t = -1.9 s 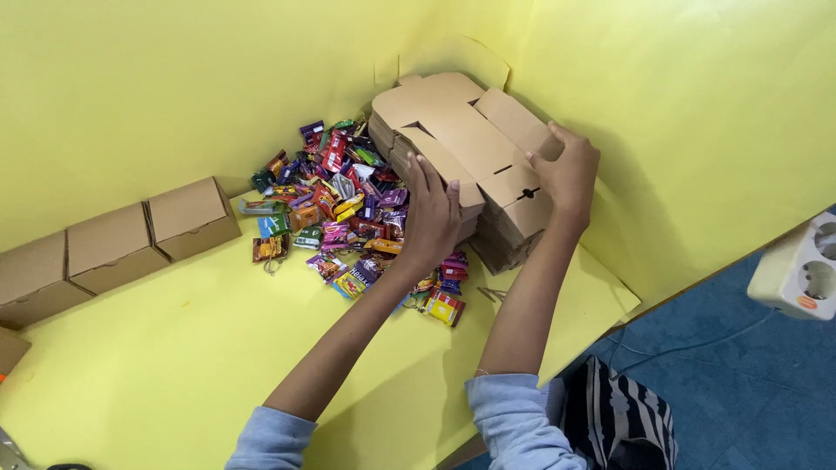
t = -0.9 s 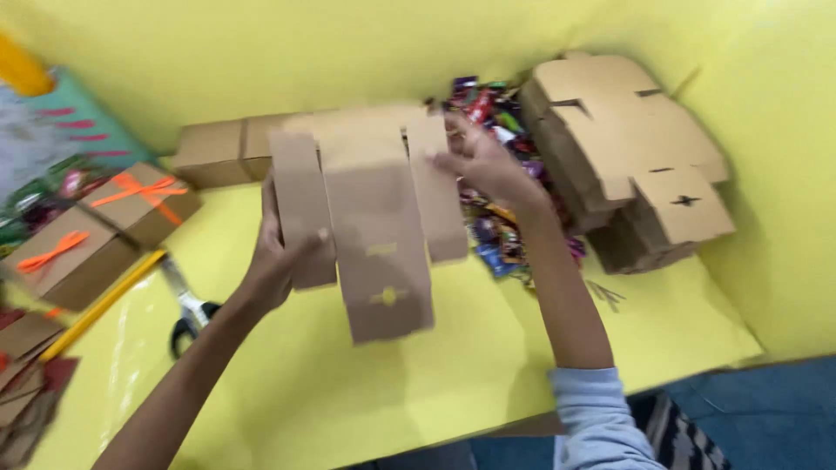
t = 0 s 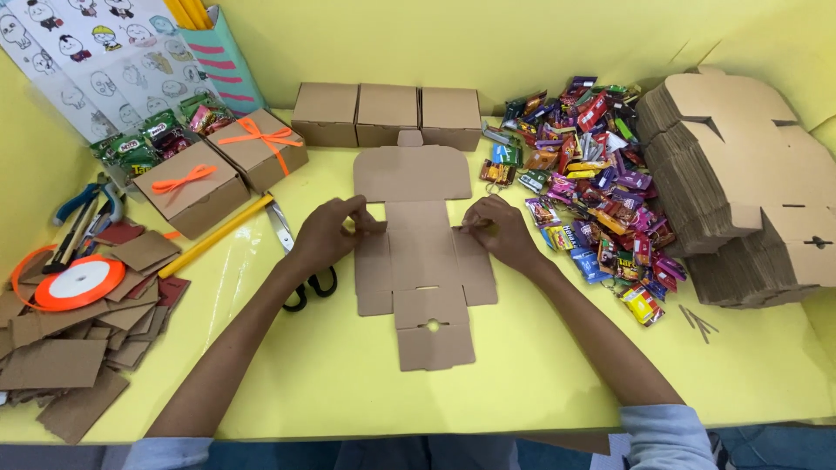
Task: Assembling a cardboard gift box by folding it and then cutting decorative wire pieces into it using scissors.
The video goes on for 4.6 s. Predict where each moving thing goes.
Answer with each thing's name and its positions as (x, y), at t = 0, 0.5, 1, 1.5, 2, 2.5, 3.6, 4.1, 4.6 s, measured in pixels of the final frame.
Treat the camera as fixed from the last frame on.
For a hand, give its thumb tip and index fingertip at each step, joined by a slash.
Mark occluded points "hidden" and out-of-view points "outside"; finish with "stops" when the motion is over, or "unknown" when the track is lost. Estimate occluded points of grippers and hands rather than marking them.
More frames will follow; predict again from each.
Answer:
brown cardboard box blank: (422, 251) (425, 255) (426, 251) (427, 249) (427, 253) (424, 257) (419, 239) (422, 233) (423, 241)
left hand: (362, 239)/(363, 228) (347, 293)/(376, 221) (363, 319)/(395, 265) (369, 322)/(394, 266) (371, 296)/(385, 287) (368, 279)/(380, 270) (377, 281)/(387, 276) (401, 266)/(398, 254) (370, 183)/(341, 155)
right hand: (463, 232)/(469, 226) (479, 275)/(478, 221) (486, 302)/(472, 254) (485, 277)/(487, 276) (483, 264)/(488, 274) (465, 332)/(458, 287) (455, 284)/(458, 281) (446, 261)/(450, 238) (464, 200)/(468, 174)

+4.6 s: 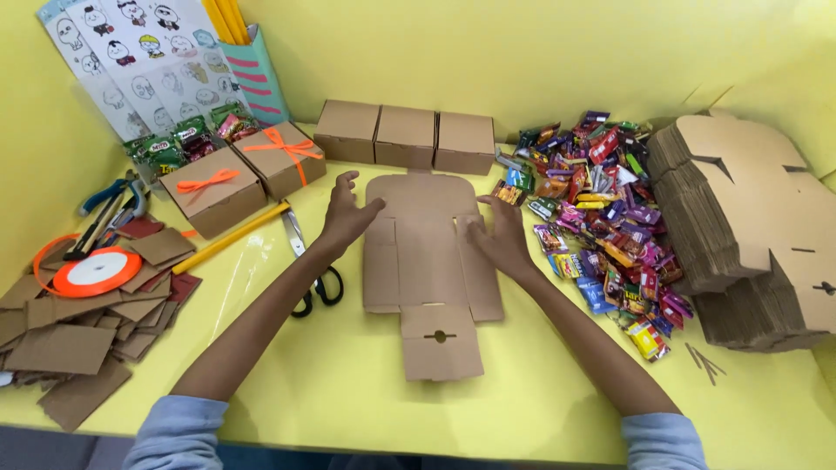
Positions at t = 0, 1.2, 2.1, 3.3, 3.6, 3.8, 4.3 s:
left hand: (382, 204)/(356, 176) (400, 203)/(403, 169) (397, 203)/(409, 173) (370, 242)/(395, 226) (380, 283)/(414, 233) (402, 313)/(415, 232) (414, 307)/(409, 268)
right hand: (473, 226)/(478, 201) (477, 211)/(479, 178) (465, 189)/(452, 181) (500, 270)/(489, 253) (491, 309)/(478, 246) (484, 314)/(476, 247) (475, 302)/(478, 298)

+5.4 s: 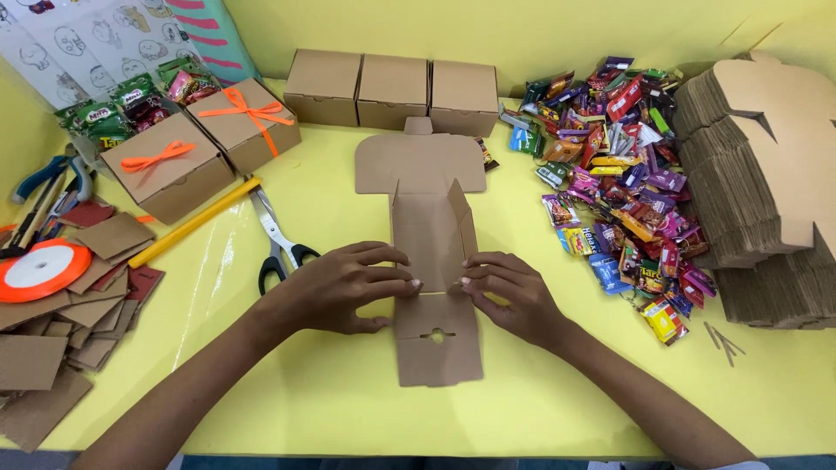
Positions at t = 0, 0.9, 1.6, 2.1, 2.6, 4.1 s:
brown cardboard box blank: (428, 247) (428, 233) (430, 227) (428, 224) stops
left hand: (388, 317)/(405, 297) (389, 291)/(402, 279) (390, 293)/(406, 278) (393, 291)/(389, 284) (392, 288)/(406, 274) (391, 285)/(427, 267)
right hand: (463, 288)/(469, 292) (481, 285)/(487, 250) (473, 288)/(467, 278) (470, 285)/(484, 262) (478, 288)/(481, 247) (471, 285)/(482, 249)

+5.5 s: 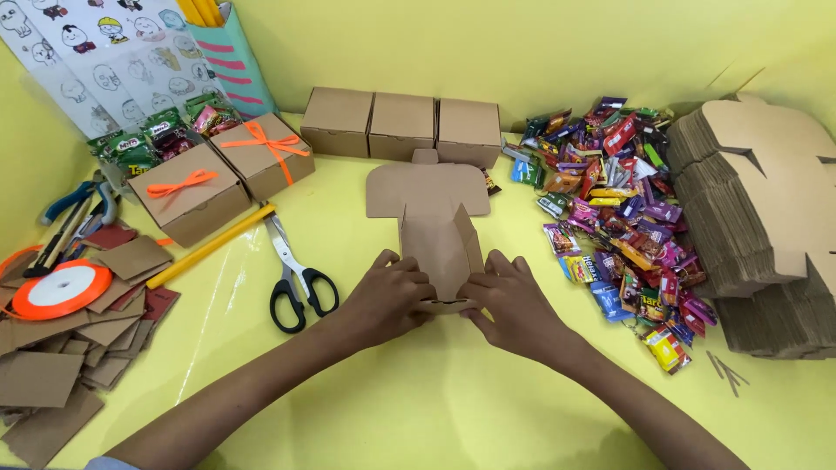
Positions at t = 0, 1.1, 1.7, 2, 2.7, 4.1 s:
black-handled scissors: (293, 266) (285, 269) (340, 279) (344, 282) (358, 267) (329, 283)
long yellow wire strip: (210, 247) (214, 247) (225, 262) (231, 271) (267, 243) (260, 266)
left hand: (426, 316)/(426, 302) (258, 224)/(255, 213) (266, 232)/(283, 210) (297, 221)/(305, 233) (310, 239)/(309, 245) (314, 249)/(311, 250)
right hand: (468, 313)/(465, 304) (295, 313)/(304, 282) (344, 317)/(366, 287) (356, 309)/(363, 276) (341, 295)/(347, 276) (317, 307)/(329, 308)

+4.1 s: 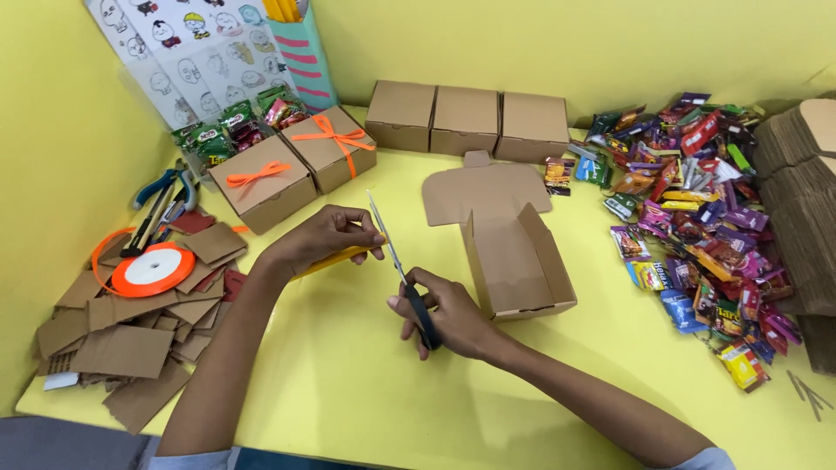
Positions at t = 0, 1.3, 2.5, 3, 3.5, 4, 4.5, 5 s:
right hand: (389, 302)/(398, 303) (388, 287)/(399, 310) (389, 285)/(399, 309) (387, 287)/(399, 310) (387, 286)/(399, 310) (385, 284)/(398, 309) (378, 286)/(396, 309) (377, 285)/(389, 303)

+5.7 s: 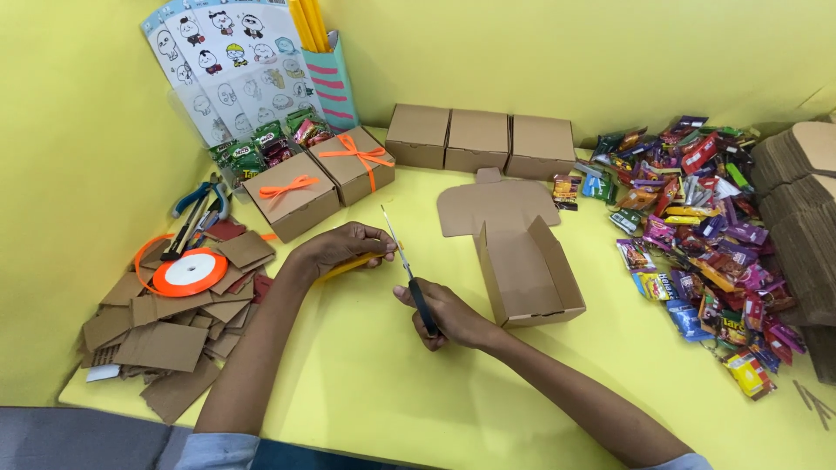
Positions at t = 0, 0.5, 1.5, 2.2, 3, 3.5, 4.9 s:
long yellow wire strip: (350, 265) (351, 264) (352, 258) (346, 253) (347, 248) (353, 250) (355, 255)
left hand: (395, 251)/(393, 249) (393, 251)/(396, 251) (397, 240)/(399, 235) (390, 233)/(391, 228) (388, 234)/(387, 228) (394, 240)/(393, 233) (394, 244)/(394, 240)
right hand: (396, 289)/(409, 305) (394, 284)/(409, 307) (408, 280)/(416, 301) (415, 278)/(410, 298) (412, 286)/(394, 287) (410, 284)/(397, 299) (397, 288)/(410, 308)

